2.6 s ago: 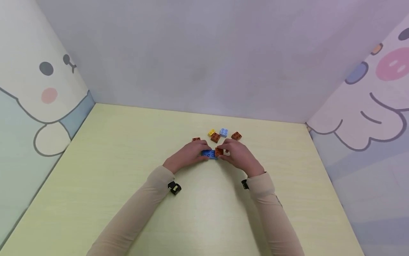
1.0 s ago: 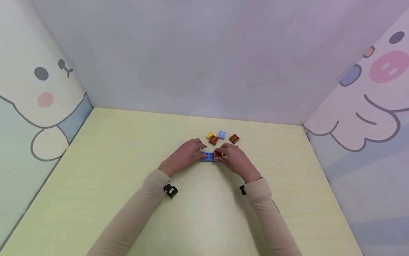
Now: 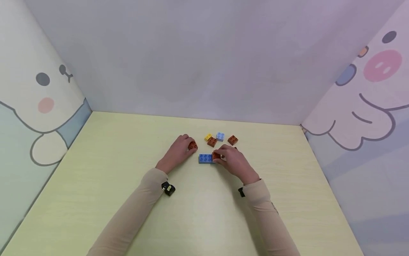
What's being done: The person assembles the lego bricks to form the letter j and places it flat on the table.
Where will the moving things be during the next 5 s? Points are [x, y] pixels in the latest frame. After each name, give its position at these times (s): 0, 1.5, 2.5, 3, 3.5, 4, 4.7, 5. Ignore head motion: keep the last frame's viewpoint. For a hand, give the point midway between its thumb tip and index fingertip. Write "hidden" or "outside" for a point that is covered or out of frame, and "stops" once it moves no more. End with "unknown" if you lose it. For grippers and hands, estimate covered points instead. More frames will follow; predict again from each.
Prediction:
brown square lego brick: [192, 146] [199, 156] [201, 156] [202, 158] hidden hidden hidden hidden
brown square lego brick: hidden hidden hidden [234, 151] [234, 152] [230, 150] [220, 151] [217, 153]
left hand: [195, 148] [202, 159] [206, 160] [213, 158] stops
right hand: [214, 160] [214, 159] [214, 158] [229, 150] [234, 153] [230, 151] [219, 154] [216, 157]

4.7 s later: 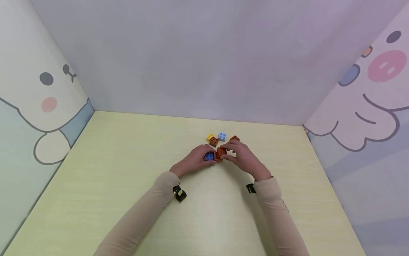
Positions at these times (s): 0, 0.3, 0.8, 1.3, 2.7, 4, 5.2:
brown square lego brick: [235, 139] [235, 139] [235, 139] [235, 139] [235, 139] [234, 141] [222, 146]
right hand: [221, 155] [218, 157] [217, 156] [218, 157] [230, 147] [235, 144] [222, 149]

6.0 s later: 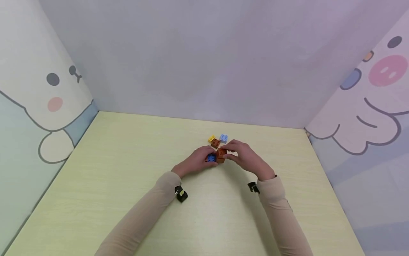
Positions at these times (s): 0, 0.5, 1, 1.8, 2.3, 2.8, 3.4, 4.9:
right hand: [222, 155] [222, 155] [221, 155] [221, 155] [221, 153] [222, 145] stops

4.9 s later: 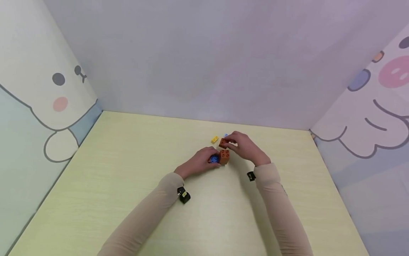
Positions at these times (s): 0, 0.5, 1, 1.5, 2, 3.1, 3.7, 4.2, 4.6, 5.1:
brown square lego brick: [224, 143] [226, 142] [227, 146] [226, 150] stops
right hand: [225, 144] [228, 143] [229, 147] [228, 151] [228, 152] [226, 153] [226, 152] [232, 143] [232, 140] [230, 138]

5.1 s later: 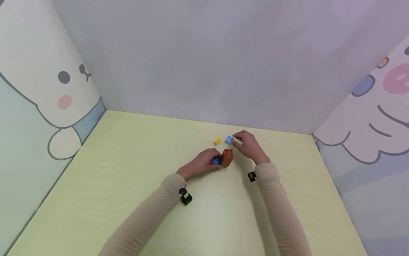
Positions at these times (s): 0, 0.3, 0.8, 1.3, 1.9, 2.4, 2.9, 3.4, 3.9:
light blue square lego brick: [229, 140] [229, 140] [229, 140] [229, 142] [230, 143] [230, 141] [231, 147] [231, 151] [231, 151]
right hand: [233, 140] [232, 140] [231, 141] [231, 143] [232, 144] [232, 142] [233, 148] [233, 152] [232, 152]

